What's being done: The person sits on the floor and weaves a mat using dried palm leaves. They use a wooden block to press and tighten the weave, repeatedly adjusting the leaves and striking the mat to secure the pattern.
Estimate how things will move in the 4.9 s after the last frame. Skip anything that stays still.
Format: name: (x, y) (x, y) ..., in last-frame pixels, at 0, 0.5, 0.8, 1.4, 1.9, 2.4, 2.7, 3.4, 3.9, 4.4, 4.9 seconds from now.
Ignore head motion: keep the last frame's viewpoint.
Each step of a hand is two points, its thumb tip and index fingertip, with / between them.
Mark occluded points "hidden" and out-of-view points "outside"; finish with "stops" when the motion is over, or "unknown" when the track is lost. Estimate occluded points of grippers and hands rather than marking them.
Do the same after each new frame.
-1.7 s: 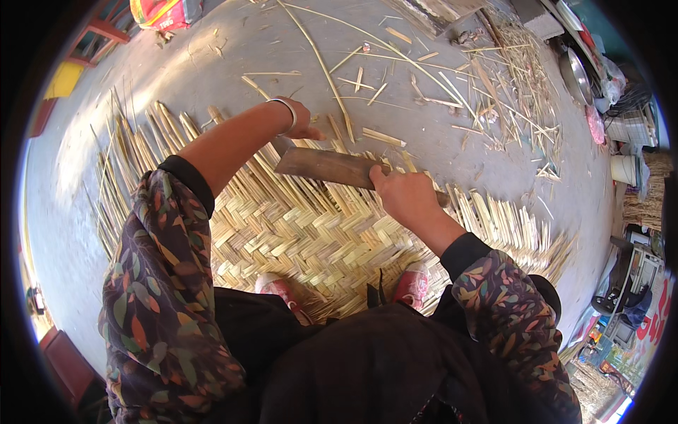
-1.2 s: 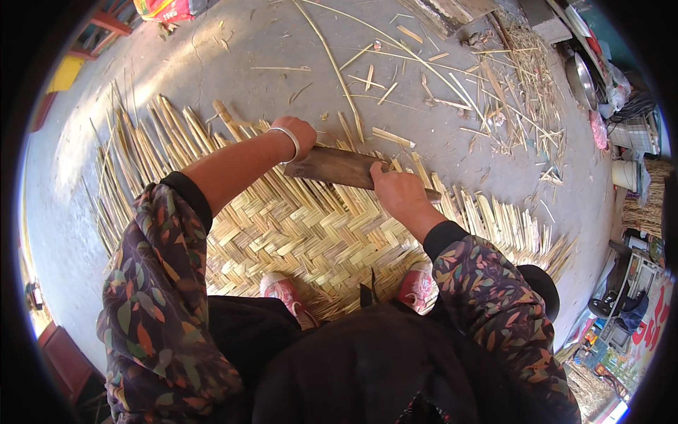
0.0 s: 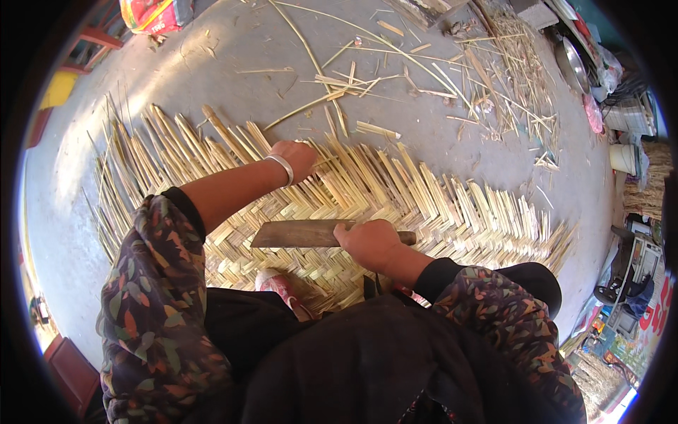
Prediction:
cleaver with wooden handle: (316, 233) (317, 236) (304, 216) (296, 164) (294, 171) (275, 172) (262, 158) (266, 159) (272, 180) (275, 163) (275, 155)
short wide reed offcut: (212, 117) (212, 117) (212, 117) (212, 117) (212, 117) (212, 117) (208, 106) (265, 59) (308, 33) stops
left hand: (308, 167)/(302, 165) (285, 125)/(274, 123) (277, 136)/(258, 131) (258, 144)/(254, 141) (287, 96)/(283, 93) (261, 131)/(241, 134) (252, 134)/(233, 133) (308, 57)/(304, 48) (249, 146)/(242, 142) (241, 146)/(245, 143) (236, 86)/(232, 80)
right hand: (353, 241)/(344, 224) (358, 249)/(344, 230) (351, 234)/(332, 213) (339, 175)/(328, 158) (342, 185)/(335, 171) (327, 181)/(317, 169) (308, 168)/(301, 152) (306, 173)/(303, 154) (317, 188)/(309, 172) (319, 172)/(311, 157) (318, 171)/(312, 159)

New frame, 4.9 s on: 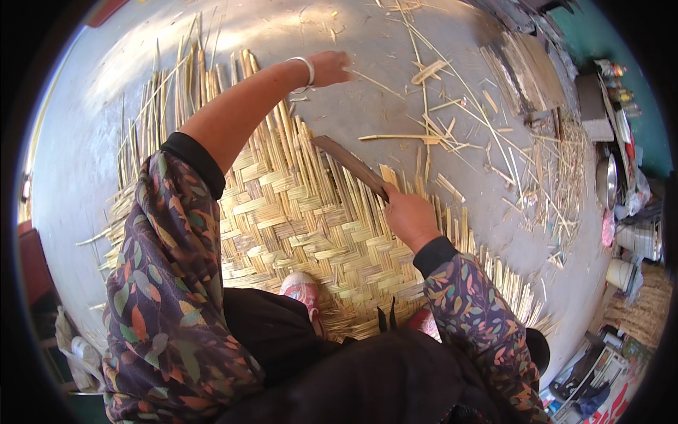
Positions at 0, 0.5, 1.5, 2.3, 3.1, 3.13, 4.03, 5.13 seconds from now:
cleaver with wooden handle: (358, 169) (318, 170) (310, 135) (296, 134) (278, 124) (277, 124) (288, 162) (300, 147)
narrow reed offcuts: hidden (256, 68) (252, 67) (316, 35) stops
thick reed offcut: hidden hidden hidden (259, 61) (257, 62) (256, 62) (362, 27) (362, 27)
left hand: (353, 84)/(347, 75) (302, 111)/(294, 105) (286, 110)/(283, 107) (274, 68)/(256, 75) (254, 53)/(264, 64) (253, 54)/(263, 65) (295, 120)/(313, 99) (279, 99)/(294, 90)
right hand: (394, 203)/(390, 189) (370, 195)/(361, 182) (346, 156)/(348, 142) (347, 160)/(340, 149) (318, 142)/(319, 135) (317, 142)/(319, 136) (332, 179)/(331, 166) (347, 168)/(346, 160)

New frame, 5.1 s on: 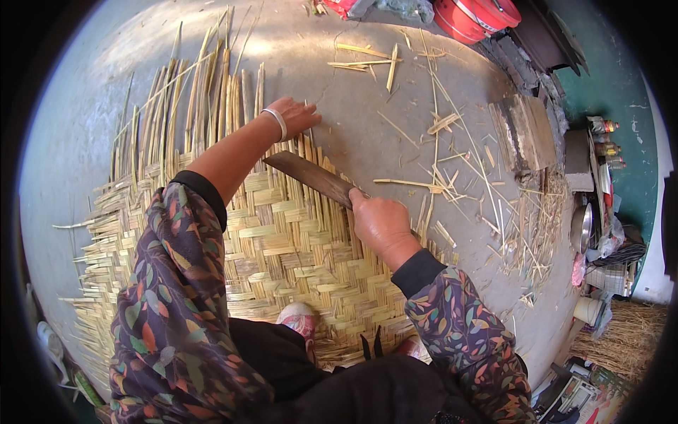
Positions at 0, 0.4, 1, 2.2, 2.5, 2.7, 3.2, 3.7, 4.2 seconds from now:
cleaver with wooden handle: (320, 181) (320, 180) (324, 189) (322, 167) (333, 170) (330, 213) (327, 233) (247, 209) (208, 177)
left hand: (298, 123)/(315, 117) (299, 125)/(314, 115) (299, 122)/(302, 121) (364, 127)/(354, 127) (284, 29)/(276, 11) (158, 154)/(141, 155) (174, 348)/(175, 362) (179, 350)/(179, 363) (185, 352)/(183, 364)
right hand: (364, 210)/(363, 201) (365, 211)/(363, 203) (368, 223)/(365, 212) (351, 194)/(353, 189) (375, 211)/(371, 200) (371, 248)/(366, 235) (363, 260)/(357, 244) (298, 229)/(289, 214) (244, 186)/(247, 177)

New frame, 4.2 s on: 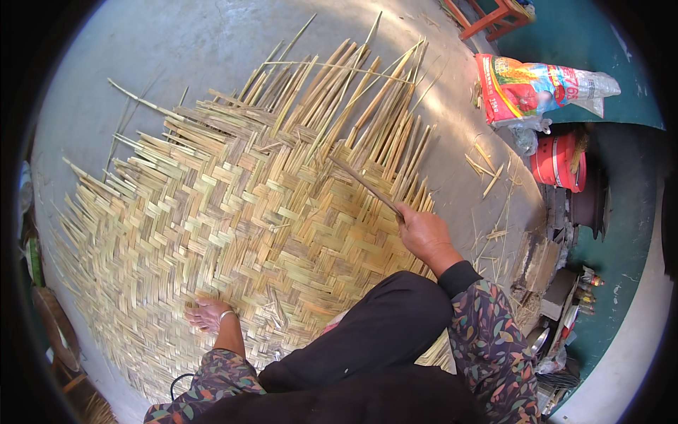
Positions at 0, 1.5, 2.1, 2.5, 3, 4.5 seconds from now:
cleaver with wooden handle: (369, 188) (363, 175) (333, 256) (327, 262) stops
left hand: (197, 298)/(184, 308) (197, 296)/(185, 306) (242, 262)/(233, 252) (268, 238)/(269, 230) (270, 230)/(268, 230) (275, 216)/(266, 224)
right hand: (403, 221)/(402, 212) (395, 201)/(394, 197) (355, 274)/(357, 271) (345, 280)/(349, 280) (343, 280)/(357, 284) (345, 282)/(359, 285)

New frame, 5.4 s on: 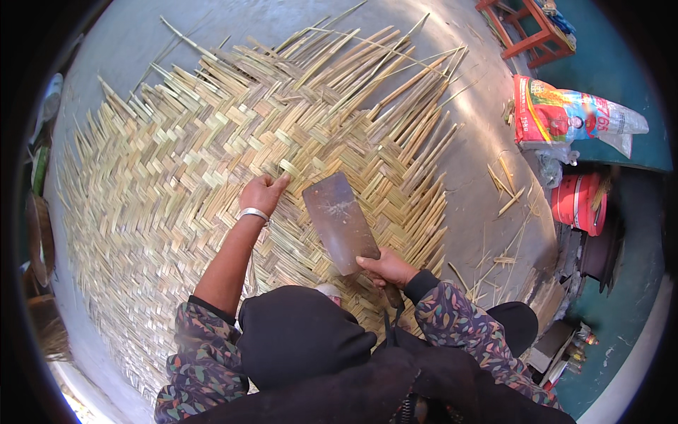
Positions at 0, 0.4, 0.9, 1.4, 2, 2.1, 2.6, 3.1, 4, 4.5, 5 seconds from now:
cleaver with wooden handle: (343, 228) (347, 224) (348, 223) (347, 222) (349, 224) (350, 223) (351, 222) (316, 176) (290, 159) (302, 167) (361, 205)
small bunch of reed ends: hidden hidden hidden hidden hidden hidden (269, 203) (274, 199) (279, 193) (277, 175) (274, 185)
left hand: (289, 178)/(272, 194) (286, 180)/(272, 198) (277, 189)/(263, 204) (275, 186)/(266, 201) (283, 181)/(270, 194) (283, 183)/(271, 195) (279, 186)/(270, 200) (280, 183)/(275, 191) (285, 187)/(283, 198) (285, 161)/(287, 168) (290, 173)/(286, 179)
right hand: (357, 260)/(359, 264) (362, 256)/(366, 262) (363, 255)/(365, 261) (360, 253)/(365, 260) (364, 254)/(368, 259) (364, 253)/(368, 258) (366, 252)/(368, 257) (335, 212)/(340, 209) (305, 195)/(311, 195) (315, 202)/(325, 205) (371, 239)/(374, 233)

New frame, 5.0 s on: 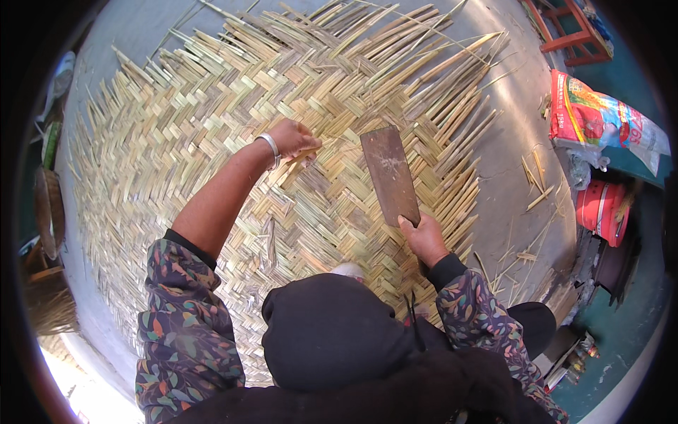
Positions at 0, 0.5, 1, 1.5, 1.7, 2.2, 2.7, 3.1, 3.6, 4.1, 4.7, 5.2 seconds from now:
cleaver with wooden handle: (392, 182) (391, 180) (391, 180) (391, 180) (391, 180) (390, 179) (392, 180) (392, 179) (390, 178) (388, 179) (345, 155) (422, 149)
small bunch of reed ends: (301, 155) (293, 168) (294, 165) (293, 166) (292, 166) (298, 163) (289, 172) hidden hidden hidden hidden hidden
left hand: (320, 143)/(314, 149) (308, 156)/(301, 169) (312, 150)/(303, 165) (314, 153)/(301, 167) (312, 153)/(301, 166) (323, 142)/(312, 156) (304, 161)/(293, 161) (309, 160)/(299, 158) (310, 154)/(299, 150) (302, 165)/(297, 159) (301, 168)/(293, 162) (295, 170)/(283, 165)

